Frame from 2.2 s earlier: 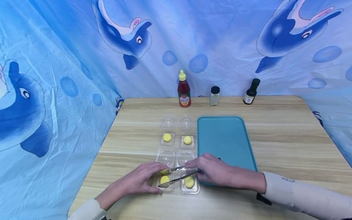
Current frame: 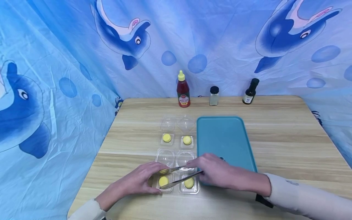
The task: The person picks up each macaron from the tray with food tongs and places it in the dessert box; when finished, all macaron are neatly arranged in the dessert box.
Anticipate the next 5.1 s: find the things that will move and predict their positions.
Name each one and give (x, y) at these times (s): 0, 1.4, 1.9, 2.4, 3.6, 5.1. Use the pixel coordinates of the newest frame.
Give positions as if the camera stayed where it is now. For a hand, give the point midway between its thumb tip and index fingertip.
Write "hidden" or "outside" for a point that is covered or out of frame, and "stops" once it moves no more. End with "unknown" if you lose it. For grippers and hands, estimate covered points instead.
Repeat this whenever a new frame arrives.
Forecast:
metal food tongs: (191, 172) (235, 139) (260, 128) (271, 132) (280, 141) (279, 143)
left hand: (162, 183) (162, 183) (162, 183) (162, 183) (161, 173) (176, 118)
right hand: (190, 171) (243, 142) (266, 134) (276, 138) (284, 143) (205, 120)

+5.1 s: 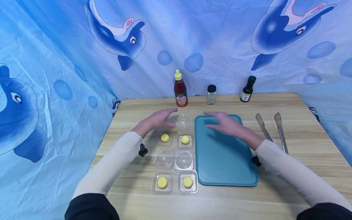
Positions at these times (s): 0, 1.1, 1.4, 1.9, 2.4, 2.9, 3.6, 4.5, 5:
clear plastic domed lid: (185, 124) (186, 123) (186, 120) (185, 115) (185, 115) (186, 116) (185, 116) (184, 122) (184, 132)
left hand: (173, 117) (179, 119) (180, 118) (179, 113) (175, 113) (174, 113) (175, 115) (175, 124) (176, 134)
right hand: (203, 119) (188, 118) (189, 116) (188, 112) (190, 111) (190, 113) (187, 113) (186, 123) (187, 133)

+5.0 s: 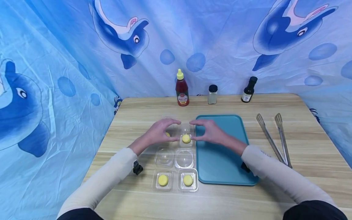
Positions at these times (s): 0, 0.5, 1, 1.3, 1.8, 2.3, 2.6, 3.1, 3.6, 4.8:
clear plastic domed lid: (185, 131) (186, 136) stops
left hand: (177, 132) (178, 138) (178, 139) (178, 139) (178, 140) (178, 138) (173, 130) (158, 115) (156, 118) (160, 116)
right hand: (187, 132) (188, 137) (187, 138) (187, 139) (187, 139) (187, 136) (185, 131) (176, 121) (172, 119) (169, 116)

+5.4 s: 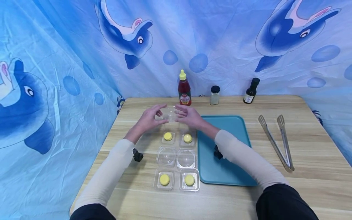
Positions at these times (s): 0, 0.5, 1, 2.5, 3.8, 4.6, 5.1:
clear plastic domed lid: (170, 114) (172, 114) (173, 116) (172, 118) (168, 133) (168, 135) (168, 135)
left hand: (164, 113) (165, 113) (163, 115) (165, 118) (159, 132) (160, 135) (160, 136)
right hand: (172, 112) (174, 108) (176, 110) (172, 117) (167, 132) (167, 136) (168, 136)

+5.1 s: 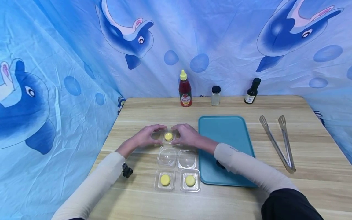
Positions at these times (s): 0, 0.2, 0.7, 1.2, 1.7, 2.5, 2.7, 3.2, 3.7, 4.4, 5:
clear plastic domed lid: (187, 159) (187, 159) (187, 159) (187, 159) (187, 159) (187, 159) (187, 159) (187, 158) (187, 152) (190, 145) (191, 141)
left hand: (161, 136) (161, 136) (161, 134) (165, 131) (174, 152) (178, 160) (178, 160) (179, 159) (179, 153) (181, 143) (182, 139)
right hand: (168, 136) (170, 136) (177, 134) (182, 137) (190, 151) (192, 159) (192, 160) (191, 159) (191, 150) (196, 139) (197, 144)

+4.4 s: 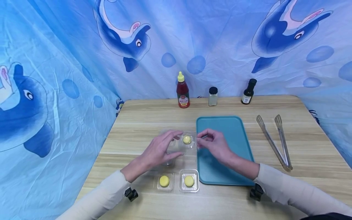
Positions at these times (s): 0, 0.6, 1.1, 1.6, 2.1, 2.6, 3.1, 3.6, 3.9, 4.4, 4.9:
yellow macaron: (189, 181) (189, 181) (189, 181) (189, 181) (189, 181) (189, 181) (189, 181) (189, 181) (189, 179) (188, 174) (188, 171)
clear plastic dessert box base: (189, 182) (189, 182) (189, 182) (189, 182) (189, 182) (189, 182) (189, 182) (189, 182) (189, 180) (188, 175) (188, 172)
clear plastic domed lid: (188, 145) (189, 142) (189, 143) (188, 144) (188, 150) (191, 164) (190, 177) (189, 179) (189, 178) (188, 173) (188, 169)
left hand: (180, 144) (180, 140) (180, 143) (180, 144) (180, 151) (182, 167) (182, 179) (182, 183) (182, 182) (181, 175) (180, 171)
right hand: (194, 139) (195, 145) (193, 146) (189, 144) (191, 151) (193, 167) (192, 179) (192, 183) (190, 182) (189, 177) (189, 172)

